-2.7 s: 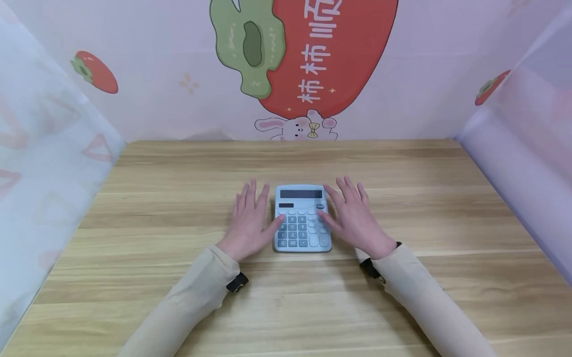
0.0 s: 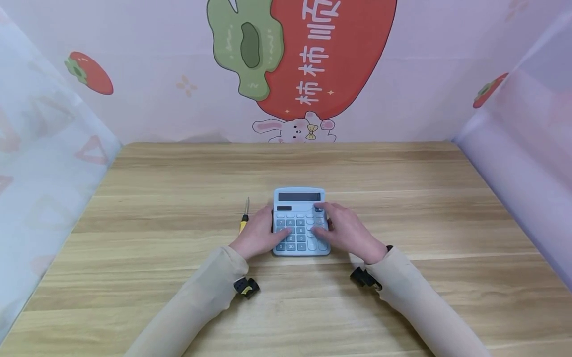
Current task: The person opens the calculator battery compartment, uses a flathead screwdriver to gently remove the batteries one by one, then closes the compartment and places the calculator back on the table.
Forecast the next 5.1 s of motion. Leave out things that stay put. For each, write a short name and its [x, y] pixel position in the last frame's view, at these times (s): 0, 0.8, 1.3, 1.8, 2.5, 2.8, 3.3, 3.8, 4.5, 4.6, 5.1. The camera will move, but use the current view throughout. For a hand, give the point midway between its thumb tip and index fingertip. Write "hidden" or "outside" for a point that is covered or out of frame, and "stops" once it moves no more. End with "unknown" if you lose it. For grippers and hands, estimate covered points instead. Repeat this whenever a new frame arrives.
light blue calculator: [300, 221] [299, 220] [300, 220] [300, 219] [299, 217] [298, 216] [299, 218] [299, 219] [298, 213] stops
left hand: [286, 219] [284, 218] [281, 212] [271, 201] [275, 200] [276, 203] [287, 210] [296, 211] [295, 212] [295, 210] [291, 207]
right hand: [313, 219] [306, 221] [307, 217] [308, 215] [310, 206] [307, 207] [305, 207] [302, 209] [302, 206] [301, 205] [305, 202]

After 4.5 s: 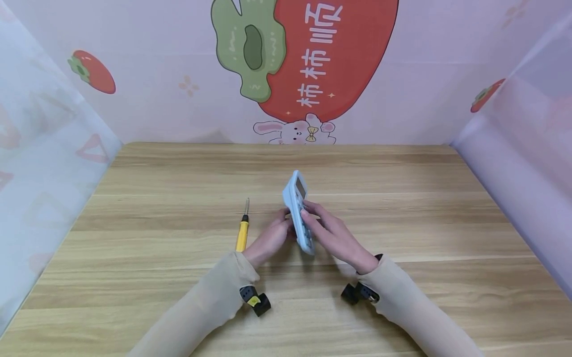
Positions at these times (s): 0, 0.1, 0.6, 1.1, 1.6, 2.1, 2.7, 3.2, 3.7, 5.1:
left hand: [296, 213] [295, 211] [292, 208] [292, 207] [292, 206] [291, 207] [284, 209] [282, 206] [278, 204] [275, 204]
right hand: [302, 207] [302, 206] [306, 203] [308, 201] [311, 202] [312, 200] [319, 199] [323, 200] [324, 199] [325, 204]

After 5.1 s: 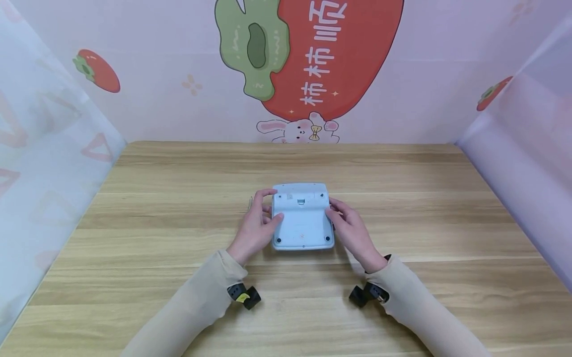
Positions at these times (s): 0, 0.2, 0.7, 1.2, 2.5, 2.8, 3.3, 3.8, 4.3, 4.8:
light blue battery cover: [301, 197] [301, 199] [300, 202] [301, 205] stops
left hand: [278, 203] [278, 203] [278, 207] [279, 210] [280, 217] [282, 218] [287, 217] stops
right hand: [328, 203] [327, 205] [325, 210] [325, 212] [324, 216] [325, 217] [325, 217] [324, 213] [313, 213] [302, 212]

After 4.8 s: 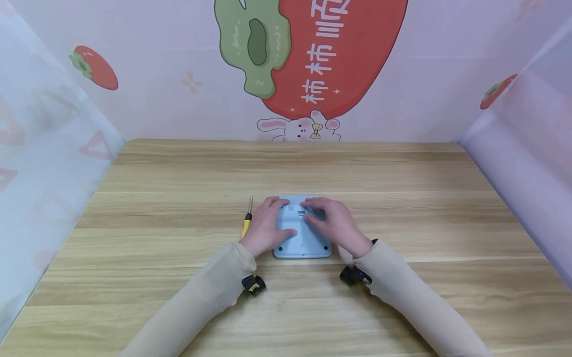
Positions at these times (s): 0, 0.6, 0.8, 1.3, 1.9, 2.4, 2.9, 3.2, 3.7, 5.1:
light blue battery cover: [300, 208] [299, 208] [298, 208] [298, 206] [299, 202] [298, 201] [297, 199] [298, 200] [304, 200] [325, 197]
right hand: [304, 212] [301, 212] [301, 212] [301, 211] [300, 203] [300, 200] [301, 203] [304, 202] [309, 203] [330, 201]

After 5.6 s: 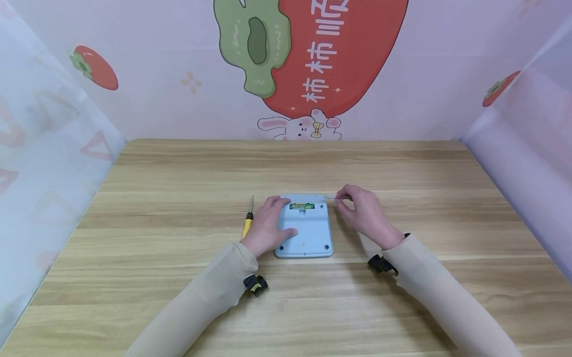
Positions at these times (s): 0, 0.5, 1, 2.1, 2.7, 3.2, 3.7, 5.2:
light blue battery cover: [333, 198] [339, 203] [341, 206] [345, 209] [346, 211] [346, 211] [357, 211] [357, 211]
right hand: [338, 201] [343, 205] [346, 209] [351, 216] [352, 219] [352, 220] [341, 212] [316, 216]

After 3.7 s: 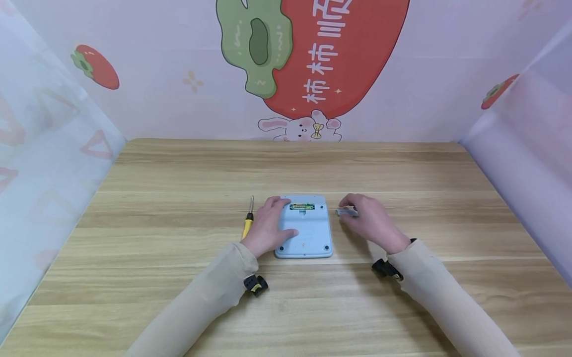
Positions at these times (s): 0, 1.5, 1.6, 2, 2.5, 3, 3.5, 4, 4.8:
right hand: [341, 212] [316, 216] stops

